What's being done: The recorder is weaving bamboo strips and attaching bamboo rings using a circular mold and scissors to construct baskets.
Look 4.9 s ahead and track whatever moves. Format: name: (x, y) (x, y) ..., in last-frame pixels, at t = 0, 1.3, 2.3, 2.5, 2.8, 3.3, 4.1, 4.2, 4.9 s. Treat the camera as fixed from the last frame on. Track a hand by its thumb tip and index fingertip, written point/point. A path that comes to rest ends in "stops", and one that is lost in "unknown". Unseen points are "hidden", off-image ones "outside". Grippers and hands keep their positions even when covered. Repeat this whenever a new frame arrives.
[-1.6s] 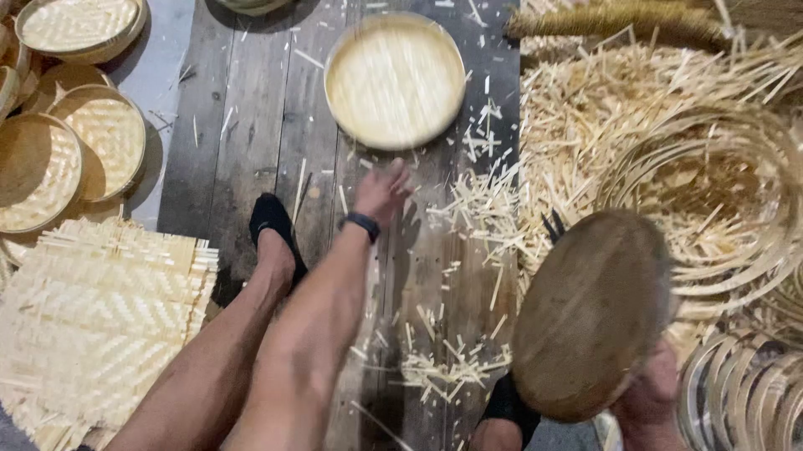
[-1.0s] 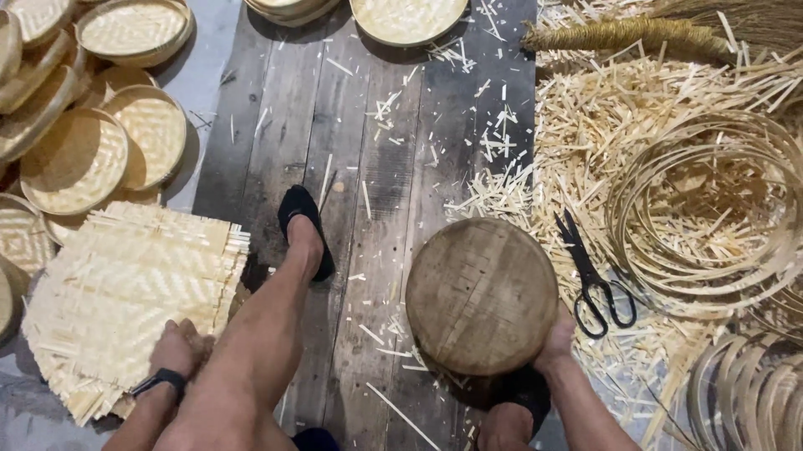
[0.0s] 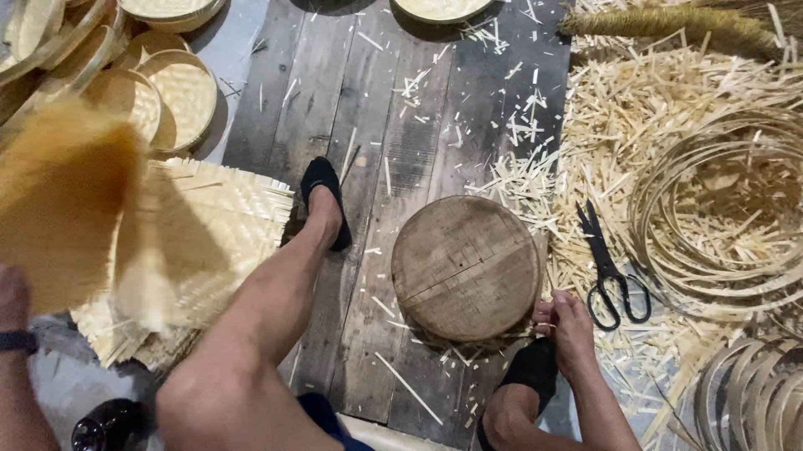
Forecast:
woven bamboo mat: (69, 207) (377, 147) (466, 253) (490, 245) (473, 239) (467, 271) stops
thin bamboo ring: hidden hidden hidden hidden hidden hidden (722, 207) (656, 189) (496, 238)
left hand: (36, 242)/(36, 224) (310, 261)/(356, 235) (403, 256)/(386, 257) (452, 297)/(457, 290) (414, 256)/(409, 260) (409, 263)/(395, 260) (491, 226)/(456, 196) (520, 201)/(506, 190) (388, 199)/(391, 209)
right hand: (558, 292)/(549, 293) (577, 287)/(550, 282) (462, 292)/(470, 256) (456, 288)/(463, 252) (460, 287)/(466, 251) (552, 284)/(562, 261) (640, 275)/(637, 263) (590, 278)/(585, 265) (621, 230)/(613, 207)

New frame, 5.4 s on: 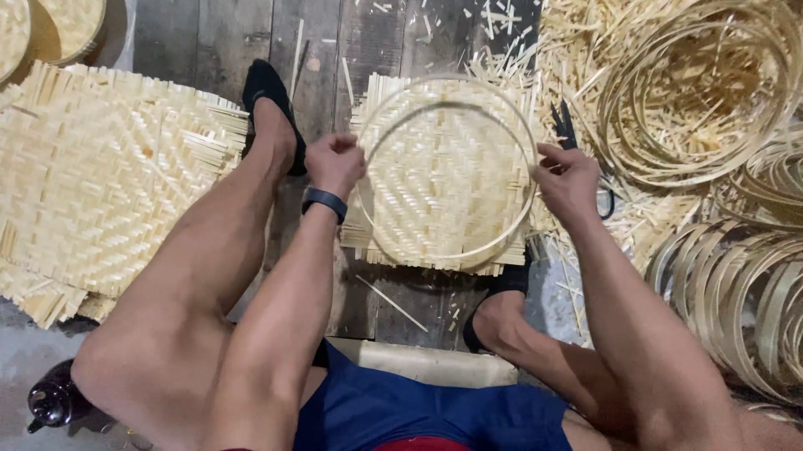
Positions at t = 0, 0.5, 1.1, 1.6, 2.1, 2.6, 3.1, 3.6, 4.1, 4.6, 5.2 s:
woven bamboo mat: (442, 173) (442, 173) (442, 173) (442, 173) (446, 161) (453, 170) (439, 175) (436, 178) (441, 183) (435, 197) (442, 160)
thin bamboo ring: (445, 169) (436, 174) (448, 187) (438, 193) (445, 168) (449, 179) (439, 179) (437, 181) (445, 183) (438, 199) (441, 162)
left hand: (359, 147)/(356, 135) (360, 174)/(354, 174) (371, 174)/(364, 171) (362, 177)/(354, 171) (449, 90)/(448, 85) (454, 92)/(452, 86) (453, 86)/(439, 107) (445, 93)/(434, 109) (375, 91)/(372, 86) (370, 125)/(370, 163) (374, 140)/(352, 135)
right hand: (533, 170)/(538, 148) (514, 186)/(518, 179) (523, 184)/(531, 180) (516, 189)/(521, 186) (401, 250)/(410, 201) (402, 239)/(404, 201) (464, 87)/(461, 93) (497, 117)/(490, 145) (402, 76)/(414, 101) (402, 105)/(425, 102) (581, 177)/(578, 172)

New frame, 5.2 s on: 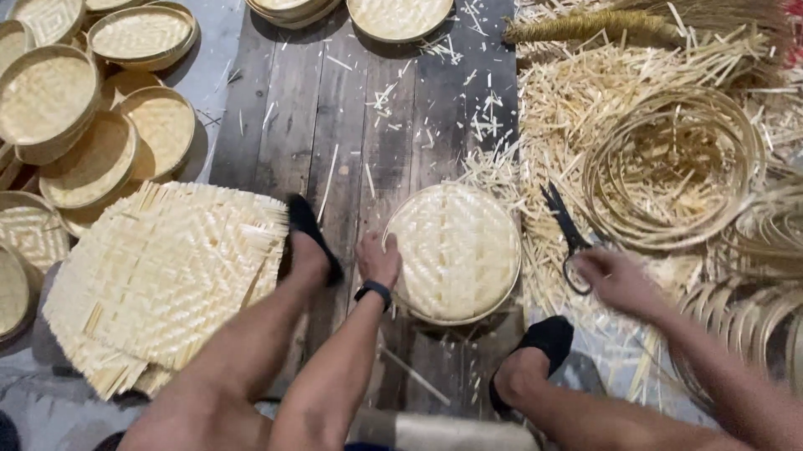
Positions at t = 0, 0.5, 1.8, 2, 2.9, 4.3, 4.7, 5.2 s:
woven bamboo mat: (452, 253) (448, 244) (457, 262) (461, 264) (459, 275) stops
thin bamboo ring: (452, 254) (448, 255) (456, 264) (460, 268) (461, 273) stops
black scissors: (572, 236) (572, 236) (542, 266) (530, 262) (537, 262) (519, 251) (514, 245) (515, 255)
left hand: (392, 238)/(375, 234) (341, 238)/(353, 256) (499, 283)/(478, 239) (496, 286)/(482, 239) (476, 311)/(497, 262) (474, 323)/(470, 275) (452, 326)/(472, 287) (502, 291)/(469, 242)
right hand: (576, 265)/(577, 261) (537, 259)/(524, 273) (555, 302)/(577, 288) (548, 289)/(566, 282) (558, 285)/(573, 277) (543, 270)/(563, 263) (541, 273)/(561, 265) (539, 276)/(559, 267)

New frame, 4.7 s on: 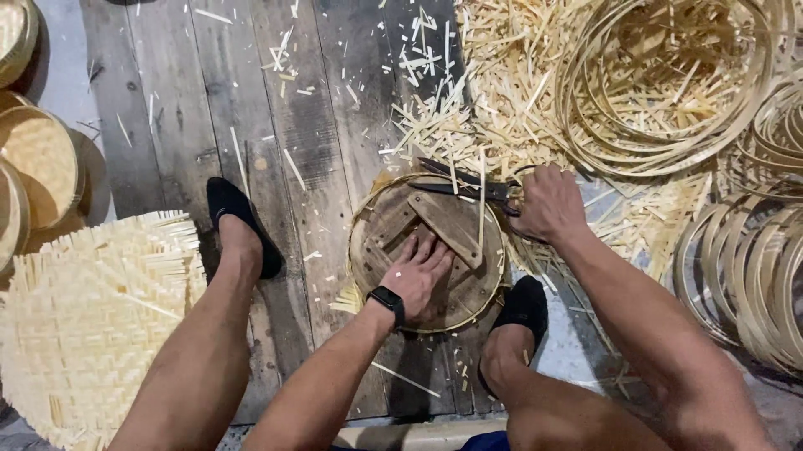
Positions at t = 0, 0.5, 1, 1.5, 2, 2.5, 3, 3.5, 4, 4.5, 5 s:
black scissors: (487, 189) (491, 200) (482, 193) (483, 190) (482, 191) (487, 190) (495, 193) (494, 188) (484, 190) (572, 189) (563, 198)
left hand: (430, 305)/(445, 255) (477, 256)/(426, 209) (467, 284)/(444, 216) (447, 303)/(457, 232) (420, 304)/(455, 261) (467, 285)/(438, 234) (451, 304)/(446, 249) (424, 313)/(444, 264) (484, 276)/(435, 224) (467, 226)/(458, 208) (473, 199)/(456, 197)
right hand: (523, 216)/(545, 202) (521, 220)/(543, 205) (518, 222)/(543, 206) (521, 212)/(538, 204) (517, 214)/(538, 207) (513, 207)/(541, 203) (522, 219)/(546, 197) (531, 222)/(548, 212) (515, 223)/(529, 198) (574, 236)/(612, 219) (497, 254)/(504, 255)

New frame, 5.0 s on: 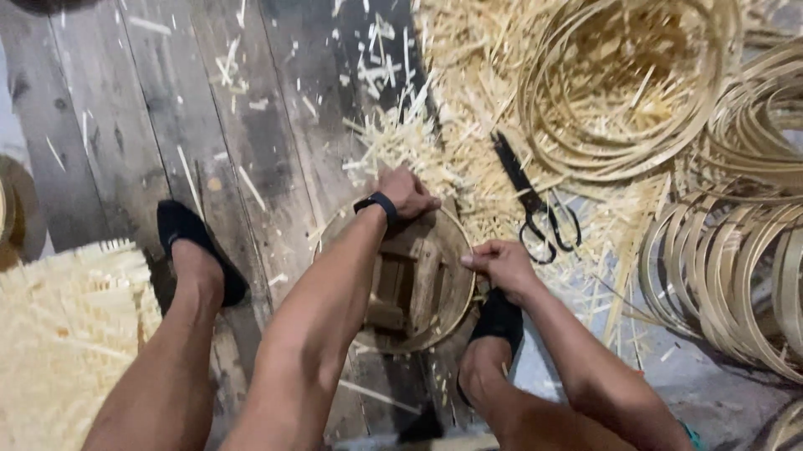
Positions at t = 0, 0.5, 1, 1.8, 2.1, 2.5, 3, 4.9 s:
round wooden mold: (399, 276) (394, 270) (395, 272) (399, 251) (380, 247) (424, 260) (503, 286) (392, 235)
woven bamboo mat: hidden hidden hidden hidden hidden (336, 292) (342, 251) outside
thin bamboo ring: (397, 276) (394, 275) (387, 282) (376, 274) (310, 319) (235, 420) (331, 257) outside
woven bamboo mat: (63, 345) (63, 345) (63, 345) (63, 345) (63, 345) (63, 345) (63, 345) outside
left hand: (437, 204)/(421, 202) (334, 227)/(330, 234) (322, 289)/(316, 288) (367, 314)/(357, 317) (335, 285)/(325, 291) (354, 313)/(342, 268) (342, 304)/(337, 289) outside
right hand: (464, 260)/(471, 259) (464, 281)/(472, 276) (462, 297)/(464, 294) (462, 284)/(471, 283) (403, 249)/(410, 227) (435, 238)/(415, 218) (565, 278)/(536, 270) (499, 237)/(481, 240)

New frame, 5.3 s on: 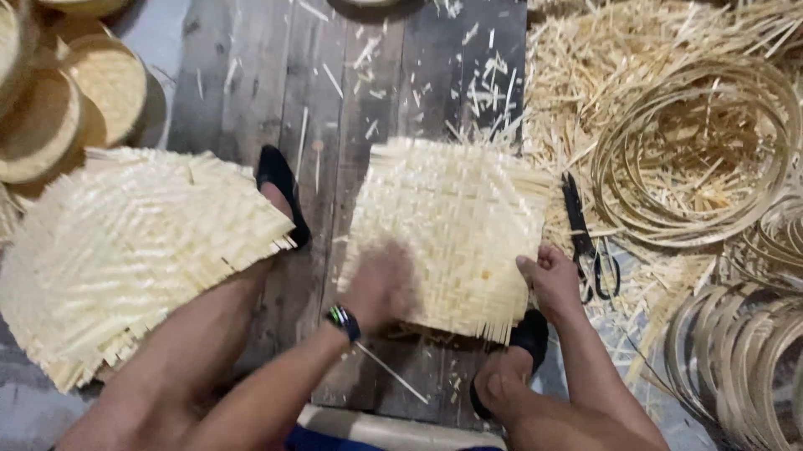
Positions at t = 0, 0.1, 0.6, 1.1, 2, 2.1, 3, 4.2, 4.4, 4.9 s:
woven bamboo mat: (449, 238) (458, 230) (447, 225) (459, 210) (445, 235) (444, 237) (455, 251) stops
thin bamboo ring: hidden hidden hidden hidden (709, 149) (706, 154) outside (622, 159) (556, 152) (492, 123)
left hand: (392, 237)/(388, 241) (382, 227)/(354, 217) (374, 230)/(359, 234) (397, 246)/(397, 252) (373, 237)/(356, 231) (372, 237)/(356, 234) (387, 206)/(346, 174) (558, 166)/(556, 146) (443, 150)/(446, 130) (365, 191)/(380, 176)
right hand: (521, 256)/(524, 253) (524, 255)/(526, 252) (449, 267)/(456, 232) (437, 262)/(440, 224) (640, 259)/(656, 243) (641, 260)/(650, 250) outside unknown

